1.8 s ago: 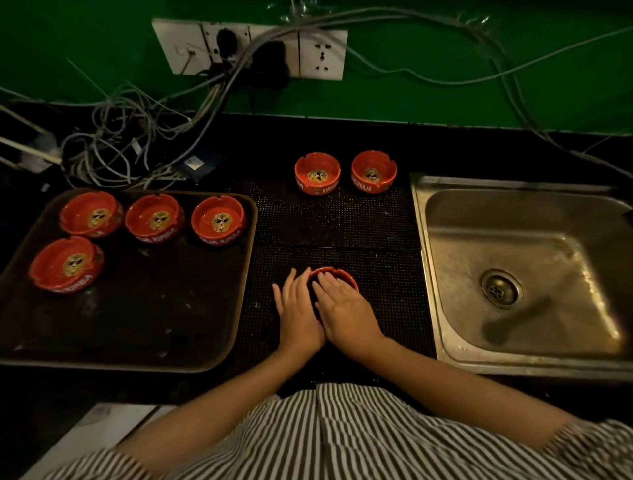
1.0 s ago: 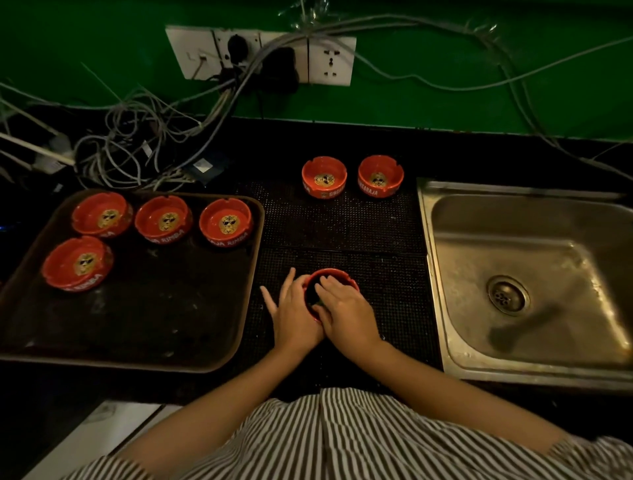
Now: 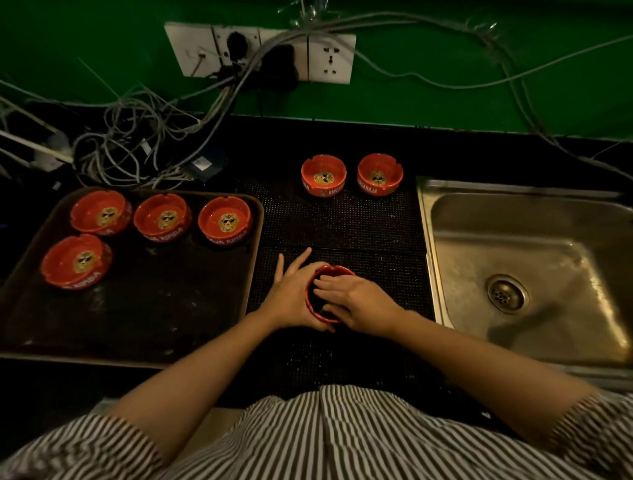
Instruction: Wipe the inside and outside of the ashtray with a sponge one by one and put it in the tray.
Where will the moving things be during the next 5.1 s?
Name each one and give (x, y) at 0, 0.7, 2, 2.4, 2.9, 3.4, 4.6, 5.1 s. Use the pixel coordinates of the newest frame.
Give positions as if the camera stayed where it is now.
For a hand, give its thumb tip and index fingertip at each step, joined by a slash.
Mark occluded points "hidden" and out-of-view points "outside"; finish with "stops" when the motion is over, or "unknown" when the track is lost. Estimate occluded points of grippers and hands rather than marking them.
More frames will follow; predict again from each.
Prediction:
red ashtray: (331, 294) (336, 295) (338, 296) (339, 294) (338, 295) (340, 299) stops
dark green sponge: (319, 296) (324, 299) (326, 301) (325, 295) (325, 297) (328, 305) (328, 308) (398, 289)
left hand: (335, 327)/(327, 262) (340, 329)/(333, 263) (341, 329)/(334, 265) (332, 304)/(317, 273) (349, 326)/(323, 263) (341, 334)/(337, 265) (344, 328)/(329, 272) (345, 335)/(359, 261)
right hand: (327, 307)/(317, 288) (332, 310)/(321, 292) (332, 312)/(318, 294) (328, 306)/(330, 285) (331, 309)/(327, 289) (336, 315)/(324, 298) (331, 319)/(323, 300) (402, 283)/(395, 282)

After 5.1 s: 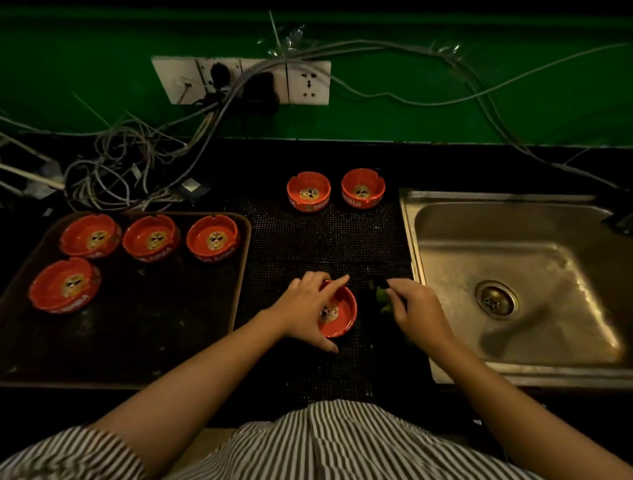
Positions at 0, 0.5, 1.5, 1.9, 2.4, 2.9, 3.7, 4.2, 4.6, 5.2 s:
red ashtray: (332, 310) (346, 282) (318, 308) (320, 307) (322, 306) (325, 306) (317, 309) (321, 308) (316, 307) (310, 319)
dark green sponge: (384, 298) (380, 316) (324, 312) (308, 311) (299, 318) (295, 319) (316, 295) (357, 308) hidden hidden
left hand: (333, 347)/(344, 273) (367, 308)/(340, 256) (323, 340)/(302, 285) (321, 336)/(303, 285) (312, 333)/(302, 285) (310, 326)/(301, 285) (316, 343)/(300, 285) (324, 349)/(296, 275) (331, 337)/(296, 279) (312, 357)/(326, 275)
right hand: (387, 292)/(380, 291) (369, 323)/(378, 291) (327, 325)/(328, 310) (312, 329)/(310, 306) (304, 339)/(306, 317) (296, 335)/(299, 318) (313, 301)/(323, 274) (357, 318)/(357, 298) (368, 318)/(371, 305) (368, 319)/(367, 305)

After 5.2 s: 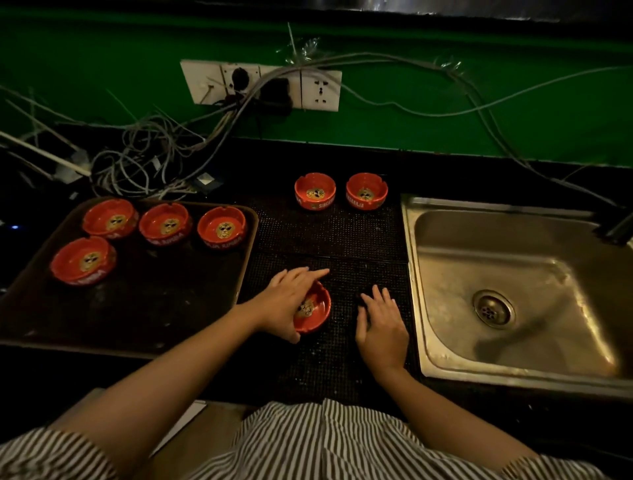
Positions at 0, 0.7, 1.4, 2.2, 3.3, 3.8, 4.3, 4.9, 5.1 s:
red ashtray: (308, 307) (303, 302) (165, 270) (151, 264) stops
red ashtray: (315, 191) (315, 191) (315, 191) (315, 191) (315, 201) (305, 270) (301, 305) stops
dark green sponge: hidden (368, 313) (319, 289) (333, 270) (358, 247) (361, 246) (302, 308) (294, 308) (295, 308)
left hand: (306, 341)/(325, 265) (330, 324)/(285, 270) (168, 300)/(154, 234) (172, 291)/(157, 214) (331, 218)/(296, 189) (321, 295)/(284, 248) (318, 333)/(274, 271) (304, 333)/(297, 274) (314, 333)/(286, 274)
right hand: (362, 310)/(362, 298) (363, 320)/(361, 304) (313, 294)/(316, 279) (329, 274)/(332, 258) (349, 247)/(362, 232) (354, 247)/(363, 235) (299, 320)/(298, 295) (301, 314)/(290, 292) (298, 311)/(291, 293)

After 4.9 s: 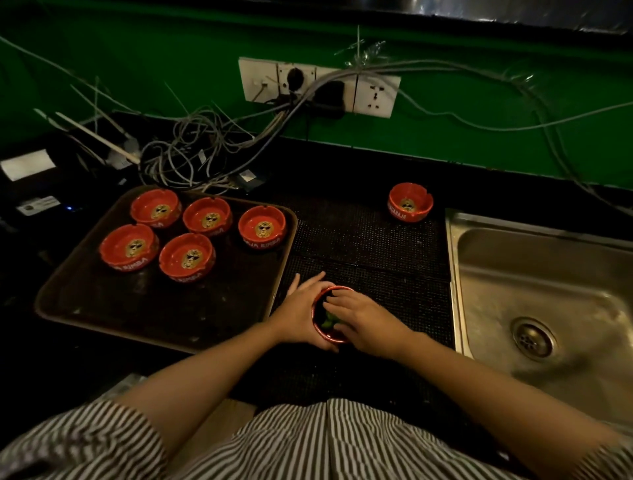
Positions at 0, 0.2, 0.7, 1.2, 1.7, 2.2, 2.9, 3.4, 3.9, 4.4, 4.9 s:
left hand: (339, 345)/(334, 283) (350, 347)/(324, 281) (343, 344)/(334, 285) (336, 317)/(322, 293) (340, 323)/(323, 291) (351, 349)/(337, 282) (349, 344)/(334, 282) (341, 348)/(345, 284) (350, 338)/(330, 288) (335, 316)/(321, 290) (355, 338)/(326, 284)
right hand: (337, 325)/(327, 301) (335, 321)/(328, 302) (336, 326)/(326, 313) (331, 324)/(327, 305) (337, 324)/(336, 306) (340, 326)/(330, 312) (336, 321)/(329, 309) (342, 331)/(329, 320) (337, 329)/(328, 315) stops

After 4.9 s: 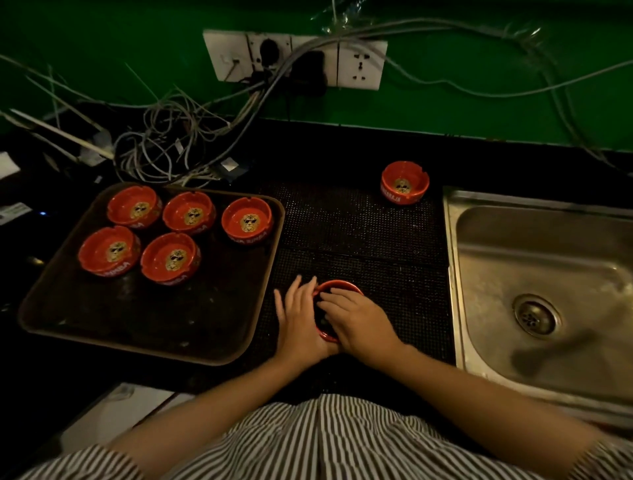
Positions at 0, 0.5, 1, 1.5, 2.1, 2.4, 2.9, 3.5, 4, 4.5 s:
left hand: (348, 333)/(317, 279) (339, 345)/(335, 274) (339, 344)/(332, 276) (341, 321)/(321, 277) (333, 315)/(319, 282) (335, 348)/(338, 276) (345, 348)/(333, 283) (347, 343)/(331, 283) (333, 316)/(319, 284) (341, 328)/(315, 284)
right hand: (329, 319)/(322, 306) (335, 326)/(323, 316) (335, 330)/(319, 317) (326, 322)/(319, 305) (323, 323)/(319, 305) (341, 337)/(322, 322) (337, 336)/(322, 324) (331, 338)/(322, 321) (326, 328)/(321, 309) (330, 324)/(321, 309)

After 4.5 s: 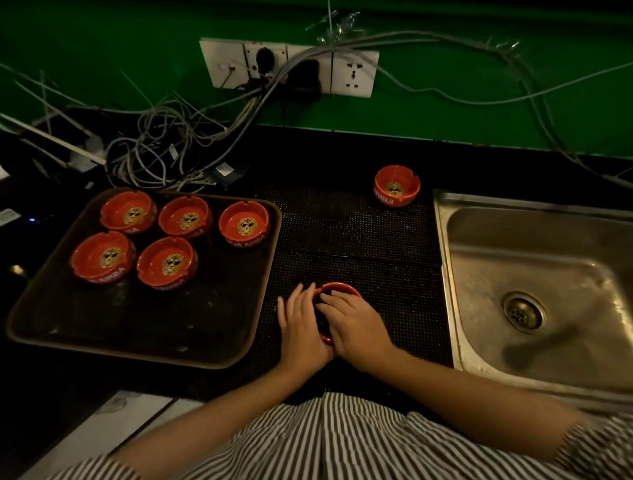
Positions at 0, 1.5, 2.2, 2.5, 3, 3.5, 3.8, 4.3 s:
red ashtray: (337, 311) (336, 305) (337, 305) (338, 304) (348, 299) (348, 288) (331, 301) (331, 302)
dark green sponge: (323, 317) (317, 309) (321, 316) (343, 312) (402, 295) (398, 288) (361, 286) (332, 298)
left hand: (341, 328)/(315, 285) (327, 310)/(312, 285) (341, 332)/(319, 279) (330, 335)/(345, 266) (352, 329)/(362, 268) (362, 319)/(336, 262) (346, 335)/(314, 271) (343, 333)/(311, 276)
right hand: (331, 324)/(321, 309) (323, 321)/(315, 305) (326, 326)/(313, 313) (352, 312)/(336, 313) (389, 296)/(399, 271) (396, 294)/(393, 276) (351, 287)/(347, 267) (340, 313)/(336, 291)

